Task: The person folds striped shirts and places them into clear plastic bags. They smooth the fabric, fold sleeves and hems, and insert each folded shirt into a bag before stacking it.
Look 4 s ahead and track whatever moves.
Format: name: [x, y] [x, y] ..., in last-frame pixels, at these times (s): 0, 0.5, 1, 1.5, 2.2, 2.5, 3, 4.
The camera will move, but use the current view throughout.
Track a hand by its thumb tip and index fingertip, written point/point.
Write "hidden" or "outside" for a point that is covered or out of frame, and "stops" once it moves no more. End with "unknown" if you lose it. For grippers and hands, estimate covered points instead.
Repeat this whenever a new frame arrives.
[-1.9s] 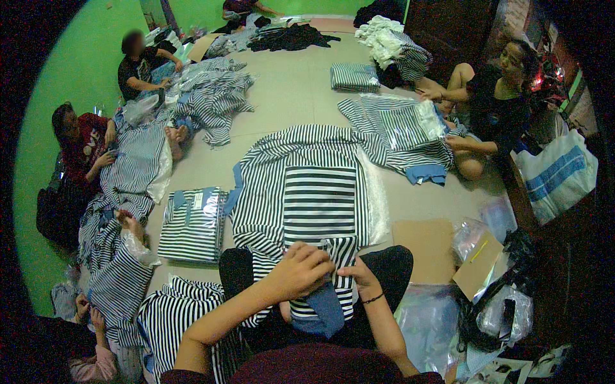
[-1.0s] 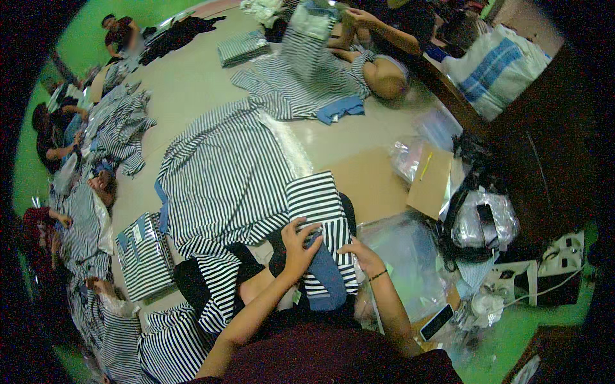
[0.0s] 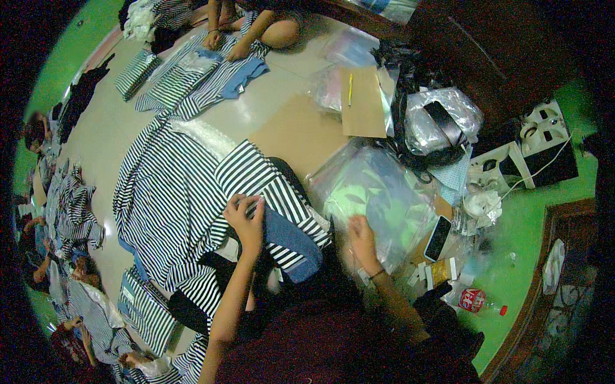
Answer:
small thread snips: hidden hidden hidden [342, 210] [290, 224] [288, 219] [294, 221] [290, 204]
right hand: [347, 230]/[349, 223] [337, 232]/[338, 232] [348, 233]/[352, 231] [341, 198]/[333, 201] [285, 212]/[289, 226] [283, 207]/[285, 223] [286, 210]/[291, 227] [275, 207]/[280, 210]

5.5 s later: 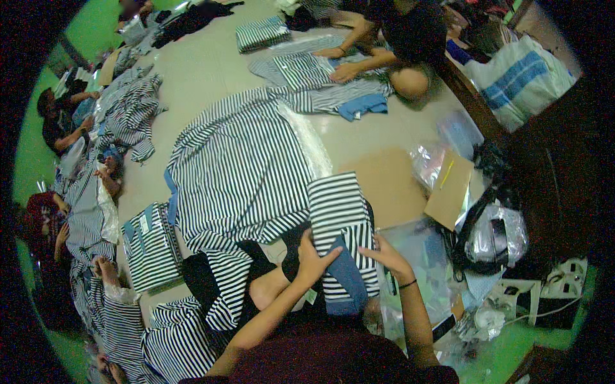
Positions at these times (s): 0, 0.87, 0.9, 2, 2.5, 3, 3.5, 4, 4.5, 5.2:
folded striped shirt with blue denim collar: [341, 240] [275, 197] [272, 195] [258, 214] [259, 212] [259, 207] [254, 201] [249, 206] [246, 214] [254, 212]
left hand: [339, 250]/[309, 231] [243, 228]/[224, 223] [243, 232]/[225, 226] [253, 259]/[241, 232] [235, 243]/[227, 221] [248, 240]/[211, 204] [270, 222]/[261, 217] [256, 224]/[245, 222] [244, 221]/[233, 217] [237, 241]/[221, 230]
right hand: [361, 249]/[365, 237] [304, 225]/[300, 201] [299, 223]/[295, 199] [290, 235]/[283, 216] [284, 234]/[279, 219] [282, 232]/[277, 217] [276, 233]/[272, 214] [270, 241]/[266, 216] [266, 244]/[264, 223] [269, 241]/[268, 218]

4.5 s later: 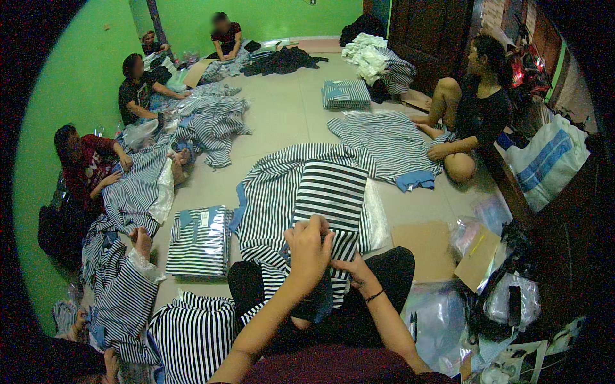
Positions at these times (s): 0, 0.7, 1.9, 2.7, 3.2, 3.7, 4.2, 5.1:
folded striped shirt with blue denim collar: [327, 232] [335, 232] [372, 208] [374, 216] [328, 245] [326, 255] [316, 253] [316, 261]
left hand: [331, 234]/[324, 227] [320, 247]/[310, 235] [291, 238]/[295, 255] [325, 254]/[330, 250] [301, 257]/[312, 262] [318, 266]/[313, 261] [402, 297]/[403, 293] [411, 302]/[410, 303]
right hand: [331, 262]/[331, 248] [337, 260]/[337, 243] [384, 229]/[369, 220] [387, 247]/[375, 232] [342, 255]/[338, 252] [333, 264]/[328, 257] [319, 273]/[320, 260] [322, 284]/[328, 265]

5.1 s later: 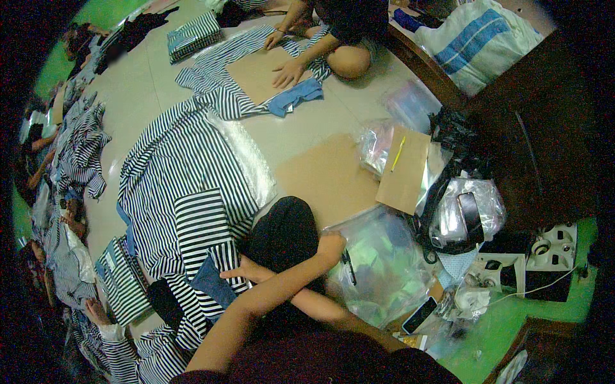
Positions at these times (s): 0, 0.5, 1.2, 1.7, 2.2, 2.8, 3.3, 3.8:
folded striped shirt with blue denim collar: [209, 252] [216, 249] [231, 239] [254, 218] [217, 240] [218, 224] [217, 237] [226, 239]
clear plastic bag: [380, 266] [367, 270] [156, 229] [153, 219] [145, 202] [145, 204] [142, 199] [132, 212]
left hand: [338, 245]/[338, 245] [380, 287]/[381, 281] [123, 203]/[120, 203] [192, 211]/[180, 197] [191, 212]/[187, 206] [192, 211]/[190, 212] [178, 206]/[182, 208] [175, 216]/[175, 216]
right hand: [223, 277]/[226, 244] [230, 272]/[229, 251] [239, 255]/[245, 238] [261, 247]/[269, 229] [223, 252]/[232, 234] [226, 239]/[237, 222] [224, 244]/[234, 228] [240, 245]/[248, 232]

